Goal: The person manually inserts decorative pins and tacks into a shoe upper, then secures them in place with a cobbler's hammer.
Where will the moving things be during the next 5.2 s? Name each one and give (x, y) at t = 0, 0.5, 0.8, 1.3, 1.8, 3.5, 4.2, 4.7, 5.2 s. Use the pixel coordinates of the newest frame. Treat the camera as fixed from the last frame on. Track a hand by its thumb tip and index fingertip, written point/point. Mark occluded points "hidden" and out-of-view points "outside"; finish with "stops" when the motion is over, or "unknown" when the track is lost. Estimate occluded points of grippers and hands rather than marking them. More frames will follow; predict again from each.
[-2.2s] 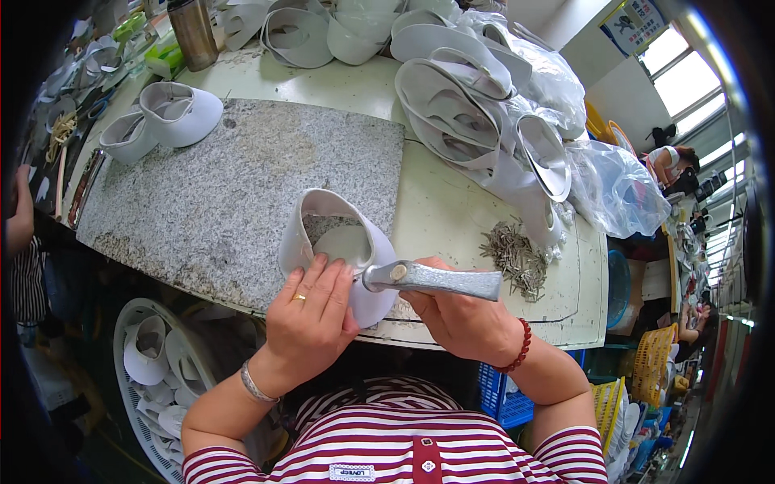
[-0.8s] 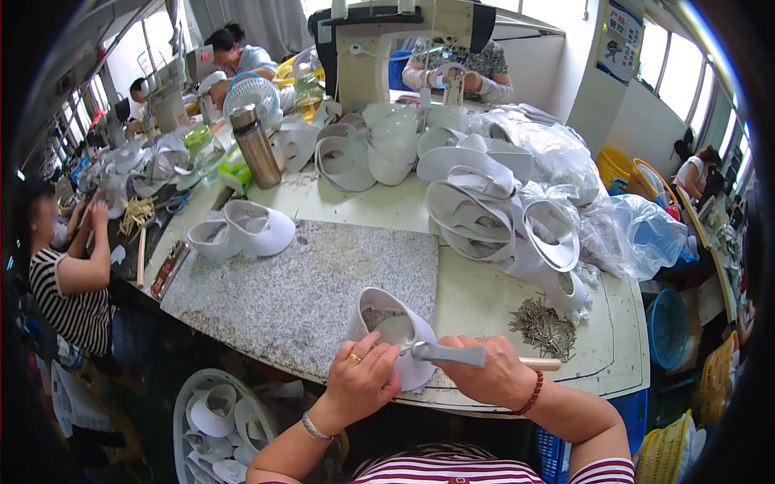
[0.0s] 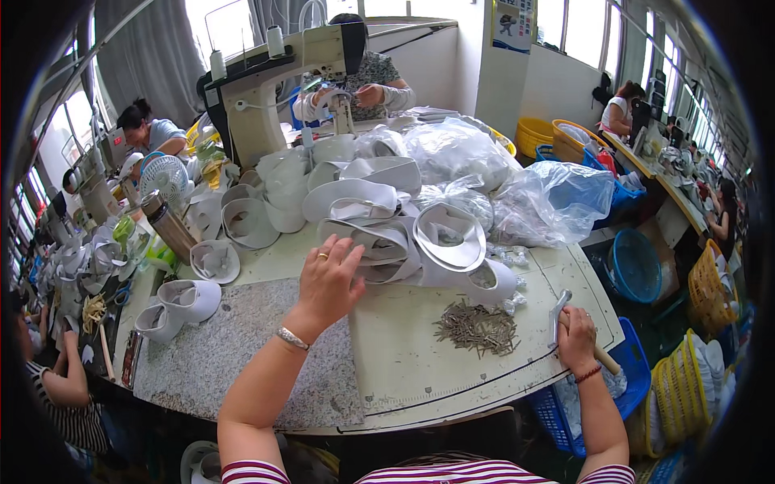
white shoe upper: (363, 244) (363, 236) (400, 311) (339, 318) (336, 340) stops
white shoe upper: (369, 232) (361, 207) (392, 242) stops
white beaded decorative pin: hidden hidden hidden hidden hidden (455, 349) (459, 356) (464, 361) (466, 369)
left hand: (359, 278)/(361, 248) (359, 253)/(363, 244) (383, 325)/(392, 319) (349, 337)/(350, 302) (480, 321)/(484, 310) (449, 347)/(457, 346) (452, 355)/(463, 352) (459, 362)/(465, 360) (467, 375)/(467, 370)
right hand: (562, 323)/(565, 311) (525, 310)/(529, 291) (416, 301)/(414, 259) (457, 336)/(457, 321) (485, 339)/(487, 340) (469, 360)/(464, 357) (472, 361)/(470, 354) (477, 366)/(478, 350) (480, 371)/(477, 355)

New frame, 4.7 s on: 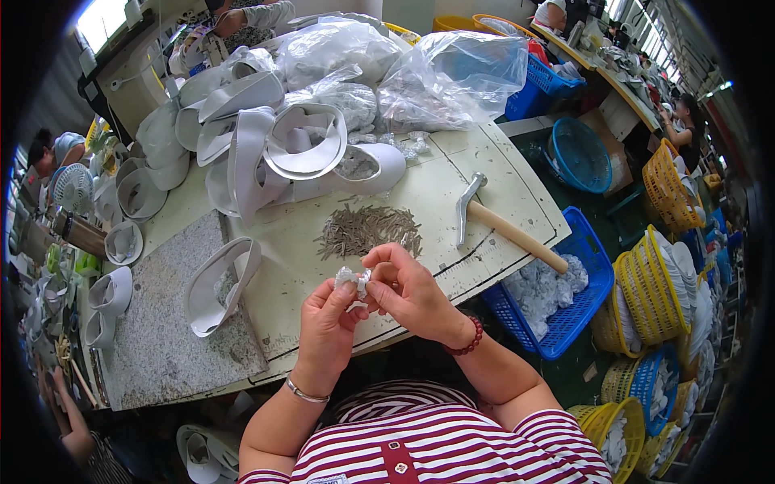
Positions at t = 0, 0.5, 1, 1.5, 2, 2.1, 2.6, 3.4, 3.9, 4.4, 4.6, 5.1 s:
white shoe upper: (223, 286) (223, 286) (223, 286) (223, 286) (213, 281) (212, 281) (222, 278) (239, 331) (260, 320) (314, 306) (328, 302) (335, 312)
white beaded decorative pin: (352, 282) (358, 290) (357, 289) (354, 285) (344, 294) (341, 298) (345, 309) (344, 313) (343, 308) (327, 347) (318, 329) (346, 320)
left hand: (345, 283)/(354, 280) (362, 297)/(361, 291) (362, 296)/(362, 288) (353, 292)/(358, 288) (223, 327)/(206, 300) (226, 319)/(204, 292) (246, 334)/(247, 300) (233, 317)/(232, 285) (236, 308)/(228, 304) (290, 301)/(286, 278) (304, 301)/(304, 277) (330, 313)/(321, 289)
right hand: (369, 285)/(366, 265) (375, 291)/(364, 272) (367, 294)/(352, 260) (363, 289)/(348, 269) (356, 297)/(343, 287) (351, 301)/(338, 291) (354, 310)/(343, 300) (356, 315)/(344, 303) (349, 309)/(336, 297) (347, 355)/(330, 329) (337, 339)/(324, 319) (339, 325)/(340, 308)

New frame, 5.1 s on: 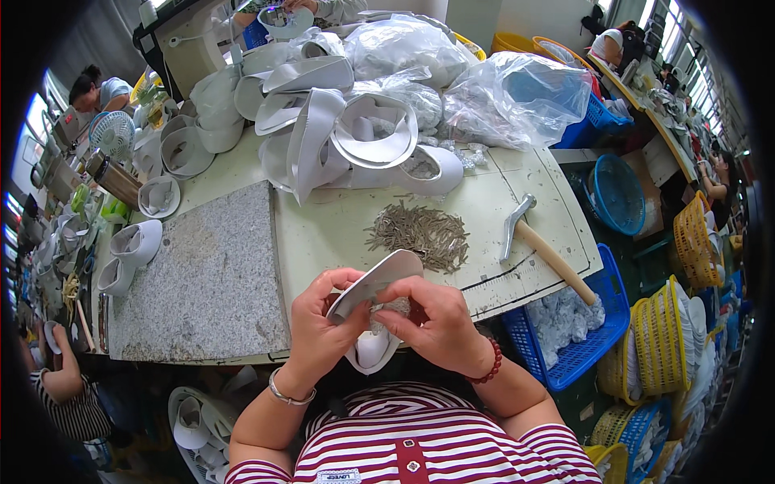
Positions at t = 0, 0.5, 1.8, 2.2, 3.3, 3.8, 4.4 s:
white shoe upper: (374, 302) (387, 299) (381, 295) (383, 296) (375, 303) (377, 285) (373, 286)
left hand: (371, 303)/(366, 278) (361, 302)/(363, 273) (382, 308)/(374, 294) (379, 301)/(377, 272) (359, 297)/(366, 278) (364, 300)/(364, 280) (365, 309)/(371, 306)
right hand: (380, 315)/(384, 299) (385, 310)/(386, 290) (396, 298)/(384, 280) (403, 293)/(395, 276) (396, 317)/(383, 299) (391, 298)/(391, 280) (389, 298)/(385, 281)

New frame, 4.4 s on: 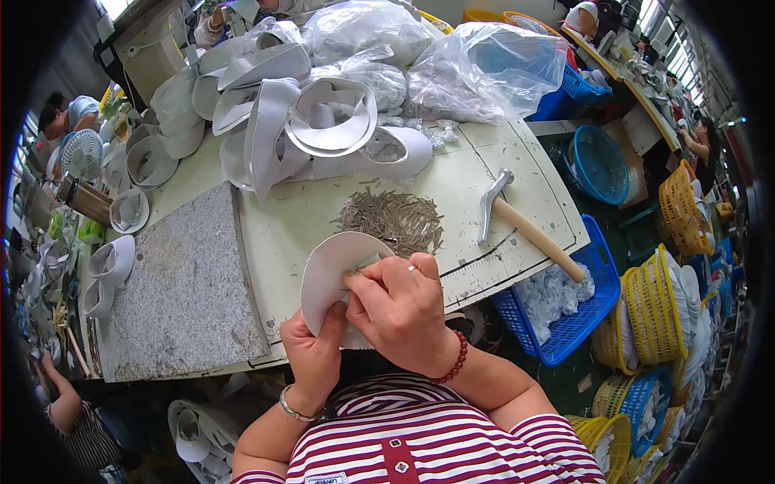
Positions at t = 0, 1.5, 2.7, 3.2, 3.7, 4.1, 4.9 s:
white shoe upper: (343, 283) (364, 289) (363, 285) (356, 285) (357, 289) (354, 298) (352, 296)
left hand: (337, 308)/(344, 304) (346, 321)/(349, 299) (357, 324)/(353, 293) (350, 313)/(341, 287) (342, 310)/(339, 291) (345, 309)/(341, 295) (350, 310)/(341, 298)
right hand: (361, 295)/(354, 277) (359, 301)/(357, 275) (371, 295)/(360, 277) (377, 309)/(353, 279) (374, 302)/(358, 287) (375, 302)/(367, 291) (371, 292)/(367, 285)

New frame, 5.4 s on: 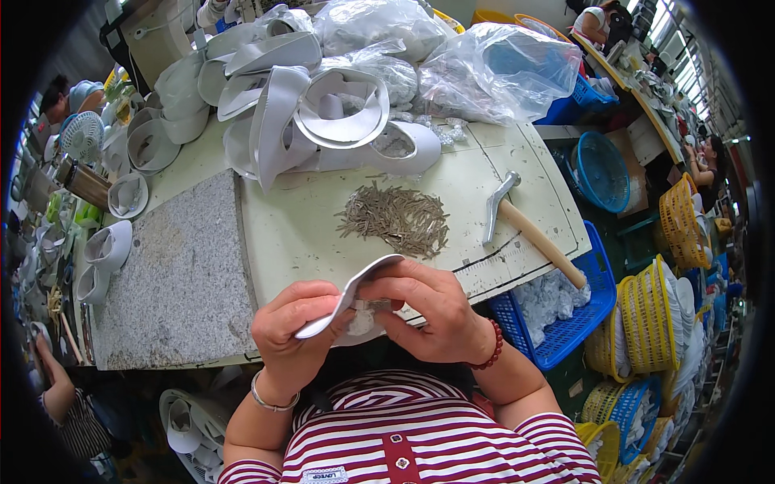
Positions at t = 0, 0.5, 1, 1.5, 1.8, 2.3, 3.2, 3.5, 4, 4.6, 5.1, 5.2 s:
white shoe upper: (351, 300) (352, 306) (348, 304) (343, 307) (340, 306) (340, 308) (347, 303) (351, 308) (363, 313) (366, 328) stops
white beaded decorative pin: (362, 321) (361, 323) (358, 326) (351, 327) (347, 326) (344, 325) (350, 322) (355, 325) (367, 322) (355, 329) hidden hidden
left hand: (352, 315)/(344, 301) (349, 321)/(344, 306) (347, 319)/(340, 309) (342, 318)/(337, 305) (338, 317)/(334, 304) (332, 314)/(333, 302) (338, 313)/(341, 302) (347, 316)/(349, 297) (352, 321)/(350, 299) (364, 331)/(363, 302) stops
right hand: (376, 313)/(369, 295) (373, 326)/(370, 305) (370, 333)/(367, 314) (367, 328)/(365, 322) (362, 327)/(364, 324) (354, 333)/(357, 327) (363, 330)/(366, 325) (370, 328)/(375, 326) (371, 327)/(382, 292) (372, 328)/(375, 302) stops

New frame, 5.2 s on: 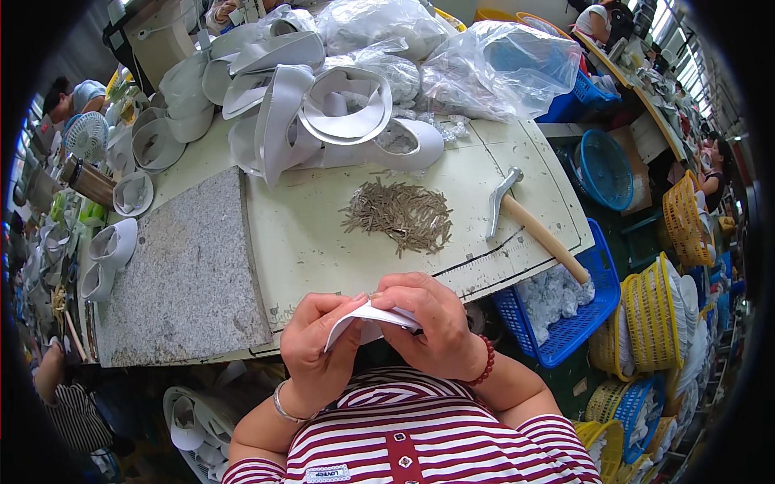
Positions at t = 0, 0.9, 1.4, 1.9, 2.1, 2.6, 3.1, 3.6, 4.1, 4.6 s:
cobbler's hammer with wooden handle: (528, 219) (528, 219) (528, 219) (537, 214) (519, 230) (281, 305) (273, 315) (277, 319) (276, 299) (270, 283)
white shoe upper: (371, 321) (363, 327) (234, 313) (226, 302) (228, 301) stops
left hand: (364, 321)/(364, 297) (364, 325)/(363, 298) (233, 337)/(213, 324) (251, 356)/(234, 325) (256, 358)/(237, 326) (254, 360)/(235, 332) (243, 347)/(236, 330) stops
right hand: (377, 322)/(380, 297) (378, 316)/(369, 305) (480, 243)/(495, 204) (529, 213)/(528, 194) (499, 219)/(494, 214) (274, 318)/(266, 306) (264, 326)/(257, 314) (269, 330)/(260, 315) (267, 321)/(260, 308) (260, 309)/(258, 302)

